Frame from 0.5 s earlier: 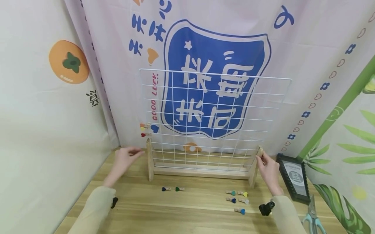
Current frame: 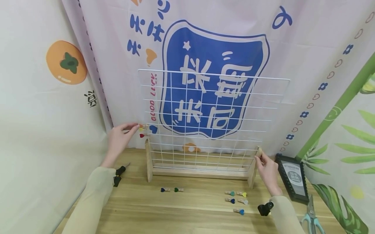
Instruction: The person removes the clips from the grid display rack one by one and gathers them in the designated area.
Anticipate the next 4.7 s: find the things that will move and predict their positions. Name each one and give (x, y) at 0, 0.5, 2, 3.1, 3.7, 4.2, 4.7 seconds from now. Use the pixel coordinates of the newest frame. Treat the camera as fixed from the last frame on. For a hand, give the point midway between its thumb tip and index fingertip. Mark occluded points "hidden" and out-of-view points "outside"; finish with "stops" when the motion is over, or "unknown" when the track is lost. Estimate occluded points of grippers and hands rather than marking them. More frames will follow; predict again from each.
orange heart wooden clip: (143, 126) (143, 126) (150, 145) (178, 194) stops
left hand: (134, 125) (136, 125) (142, 147) (173, 193) (173, 196) (167, 181) (141, 150)

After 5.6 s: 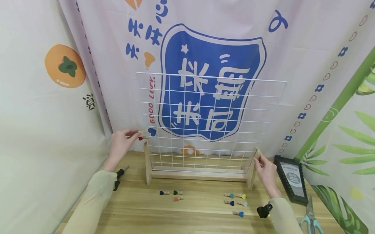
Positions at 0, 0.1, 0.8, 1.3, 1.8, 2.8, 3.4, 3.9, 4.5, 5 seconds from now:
yellow heart wooden clip: (143, 133) (143, 133) (134, 130) (139, 149) (158, 176) (165, 199) stops
left hand: (135, 132) (135, 132) (128, 131) (131, 149) (150, 176) (158, 198) (147, 169) (133, 139) stops

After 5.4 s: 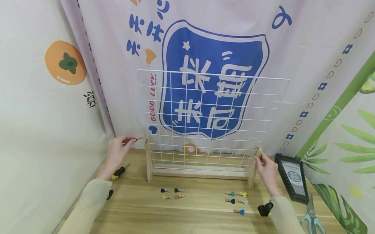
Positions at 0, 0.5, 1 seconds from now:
red heart wooden clip: (138, 140) (147, 158) (157, 176)
left hand: (130, 139) (139, 160) (150, 176)

